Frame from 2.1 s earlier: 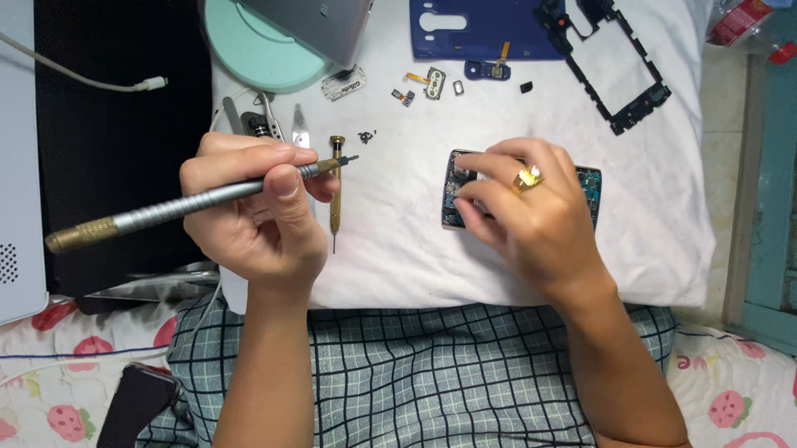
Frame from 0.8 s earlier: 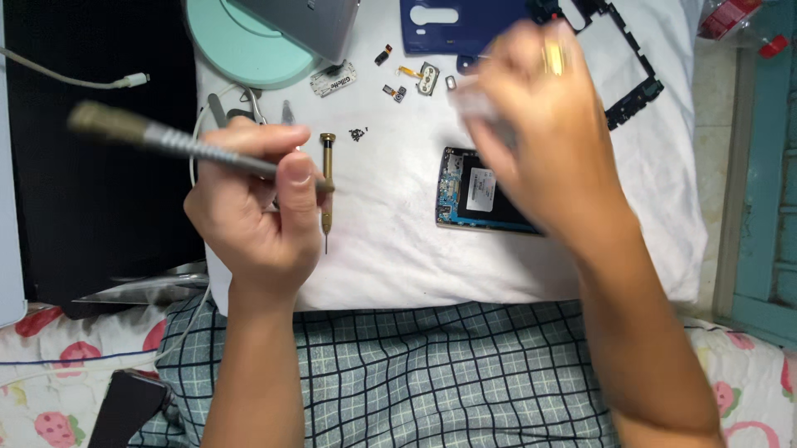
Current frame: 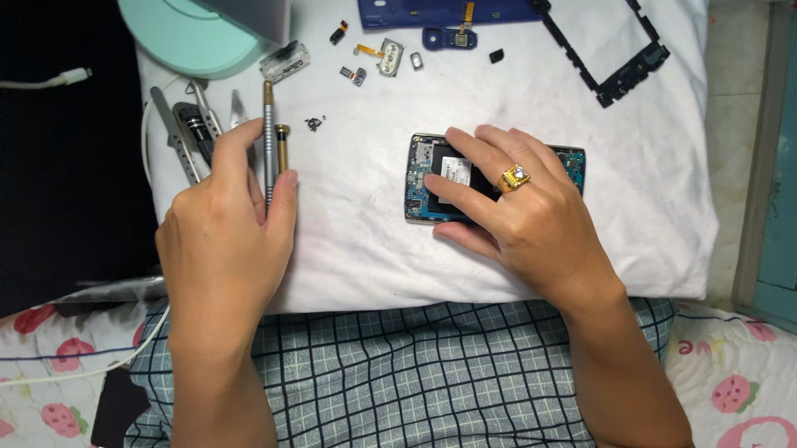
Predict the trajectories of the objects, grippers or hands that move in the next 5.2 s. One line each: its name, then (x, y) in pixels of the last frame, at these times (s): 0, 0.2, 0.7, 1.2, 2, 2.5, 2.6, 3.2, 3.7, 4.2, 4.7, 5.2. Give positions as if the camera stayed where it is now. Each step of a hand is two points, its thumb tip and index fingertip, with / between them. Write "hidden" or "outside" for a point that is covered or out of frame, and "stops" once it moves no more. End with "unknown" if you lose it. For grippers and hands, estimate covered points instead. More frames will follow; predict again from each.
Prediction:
silver screwdriver with brass ends: (269, 162) (262, 164) (258, 172) (259, 177) stops
opened smartphone body: (496, 183) (496, 183) (496, 183) (495, 183) (481, 198) (481, 132) (501, 142) (478, 205) stops
blue phone motherboard: (570, 172) (570, 172) (570, 172) hidden hidden (492, 75) (508, 84) (424, 207) stops
left hand: (286, 181)/(258, 133) (277, 178)/(248, 135) (270, 179)/(243, 142) (266, 187)/(245, 147) (439, 179)/(450, 171) (423, 203)/(424, 186) (456, 232)/(450, 213) (356, 190)/(369, 175) (368, 189)/(381, 176) (384, 180)/(391, 175) stops
right hand: (431, 217)/(436, 182) (430, 217)/(436, 181) (434, 219)/(435, 183) (503, 234)/(502, 145) (498, 228)/(482, 151) (479, 209)/(581, 96) (459, 230)/(578, 95) (473, 257)/(441, 163) (447, 256)/(439, 155) (444, 259)/(442, 155) (443, 259)/(443, 157) (443, 259)/(446, 160)

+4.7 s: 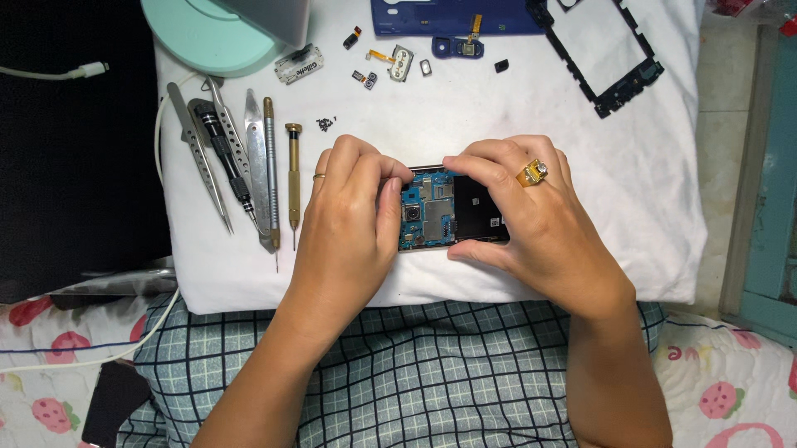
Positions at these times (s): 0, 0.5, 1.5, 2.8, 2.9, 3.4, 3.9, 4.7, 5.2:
left hand: (390, 182)/(403, 178) (391, 182)/(401, 178) (343, 172)/(358, 168) (414, 259)/(398, 184) (414, 254)/(398, 187) (415, 256)/(400, 180) (419, 247)/(402, 177) (392, 183)/(406, 177) (394, 183)/(406, 176)
right hand: (446, 260)/(450, 161) (446, 259)/(453, 164) (475, 186)/(473, 152) (469, 156)/(476, 162) (470, 157)/(475, 162) (465, 163)/(469, 162) (467, 157)/(469, 162) (468, 158)/(473, 167) (472, 157)/(475, 168)

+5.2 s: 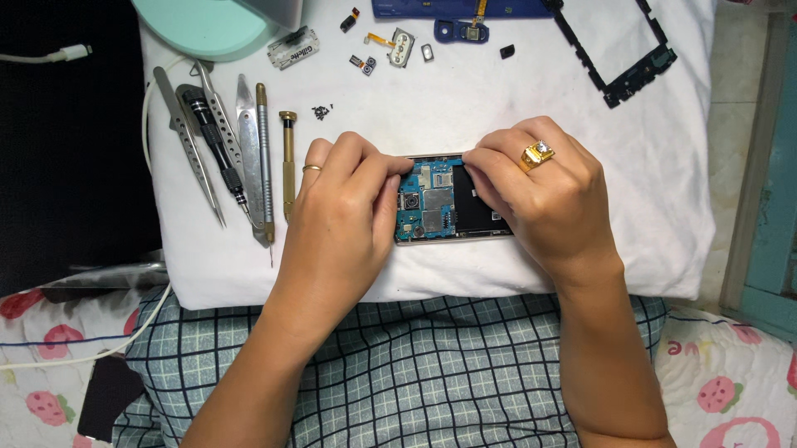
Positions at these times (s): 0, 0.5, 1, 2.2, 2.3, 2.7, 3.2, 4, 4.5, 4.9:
opened smartphone body: (481, 197) (481, 197) (481, 197) (480, 200) (479, 200) (481, 200) (479, 199) (489, 187) stops
flat metal pry tool: (250, 159) (250, 159) (250, 159) (250, 159) (250, 159) (255, 159) (260, 163) (246, 159) (290, 189) (299, 179)
blue phone motherboard: (427, 199) (428, 199) (428, 201) (425, 204) (425, 204) (425, 204) (425, 204) (438, 183) (440, 181) (443, 178)
left hand: (393, 174)/(405, 167) (392, 176)/(404, 169) (398, 165)/(400, 170) (241, 157)/(236, 158) (235, 165)/(242, 164) (261, 184)/(236, 184) (260, 193)/(242, 199) (312, 168)/(276, 170) (354, 190)/(307, 180) (356, 182)/(310, 174)
right hand: (475, 147)/(478, 159) (471, 148)/(477, 159) (471, 150)/(476, 161) (444, 246)/(445, 175) (445, 245)/(448, 176) (447, 237)/(457, 193) (449, 242)/(461, 193) (439, 222)/(488, 179) (438, 217)/(493, 180) (442, 215)/(496, 180)

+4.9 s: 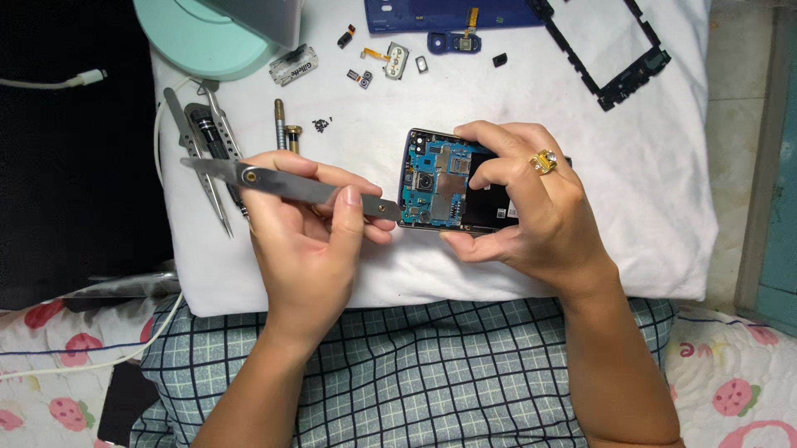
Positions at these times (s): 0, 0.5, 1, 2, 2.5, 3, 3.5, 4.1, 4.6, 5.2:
flat metal pry tool: (294, 188) (315, 177) (315, 177) (318, 177) (320, 177) (321, 178) (321, 178) (308, 177) (290, 169) (286, 168)
blue phone motherboard: (437, 183) (443, 181) (446, 177) (446, 181) (445, 180) (446, 181) (445, 182) (437, 185) (428, 193) (423, 204)
left hand: (351, 188)/(307, 183) (349, 180)/(324, 163) (349, 180)/(325, 164) (355, 182)/(330, 166) (353, 181)/(332, 167) (355, 182)/(333, 167) (355, 182)/(333, 167) (354, 182)/(325, 170) (341, 176)/(312, 161) (342, 170)/(309, 158)
right hand: (438, 219)/(488, 183) (440, 222)/(493, 179) (441, 214)/(496, 181) (439, 220)/(502, 180) (438, 222)/(501, 180) (437, 222)/(504, 184) (437, 224)/(503, 182) (437, 223)/(502, 186) (441, 233)/(487, 187) (438, 243)/(481, 202)

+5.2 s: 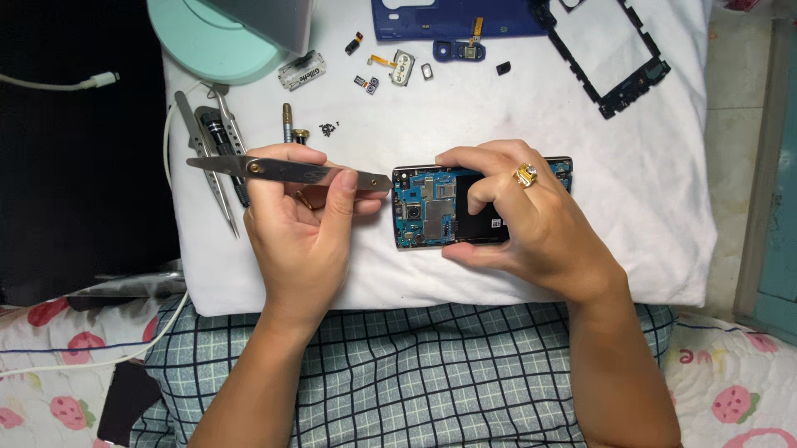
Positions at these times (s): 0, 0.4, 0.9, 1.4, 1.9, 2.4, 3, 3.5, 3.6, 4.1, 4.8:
opened smartphone body: (482, 204) (482, 205) (491, 211) (494, 214) (491, 218) (488, 224) (483, 217) (479, 209) stops
flat metal pry tool: (293, 172) (297, 177) (304, 172) (308, 172) (311, 174) (307, 181) (303, 179) (238, 135) (242, 146) (271, 173) (271, 173)
blue phone motherboard: (426, 208) (426, 209) (434, 219) (438, 221) (438, 227) (435, 234) (430, 227) (426, 211) stops
left hand: (348, 174)/(315, 162) (351, 178)/(320, 168) (350, 174)/(317, 159) (353, 178)/(321, 164) (350, 178)/(325, 167) (350, 182)/(322, 176) (350, 180)/(322, 170) (252, 161)/(259, 161) (256, 177)/(243, 193) (352, 197)/(348, 169) (411, 242)/(412, 173)
right hand: (440, 247)/(483, 207) (441, 247)/(482, 207) (447, 251)/(469, 205) (444, 246)/(464, 205) (436, 255)/(464, 206) (435, 261)/(446, 201) (431, 250)/(425, 183) (426, 255)/(418, 169) (423, 253)/(415, 169) (446, 187)/(418, 169) (467, 187)/(444, 171)

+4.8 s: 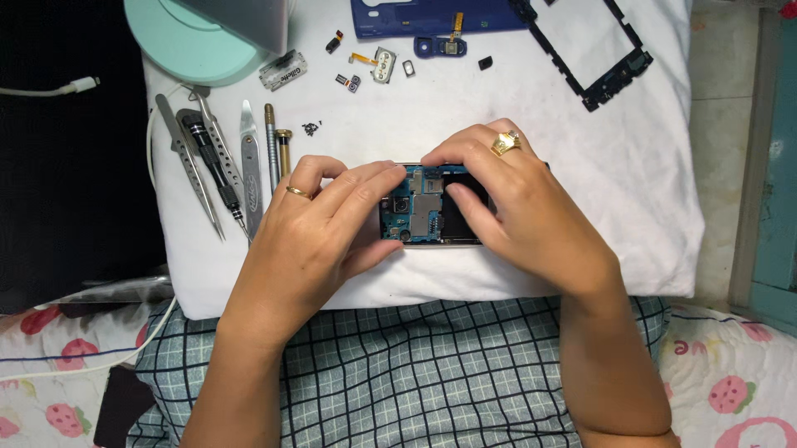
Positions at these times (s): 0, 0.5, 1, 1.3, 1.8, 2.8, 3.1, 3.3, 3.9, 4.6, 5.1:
blue phone motherboard: (415, 205) (423, 213) (422, 213) (420, 215) (427, 226) (368, 200) (375, 219) (385, 224) (404, 233) (457, 89) (450, 75)
left hand: (399, 240)/(397, 171) (417, 245)/(400, 174) (417, 243)/(400, 175) (418, 248)/(404, 178) (425, 269)/(399, 191) (320, 236)/(313, 154) (359, 267)/(317, 174) (374, 277)/(332, 189) (394, 288)/(363, 199) (371, 205)/(358, 163) (424, 137)/(407, 125)
right hand: (453, 183)/(429, 168) (594, 130)/(566, 113) (545, 196)/(517, 165) (528, 200)/(510, 163) (526, 186)/(512, 167) (540, 161)/(542, 168) (498, 232)/(510, 164) (495, 216)/(488, 174) (473, 182)/(478, 175) (559, 137)/(565, 142) (403, 235)/(431, 191)

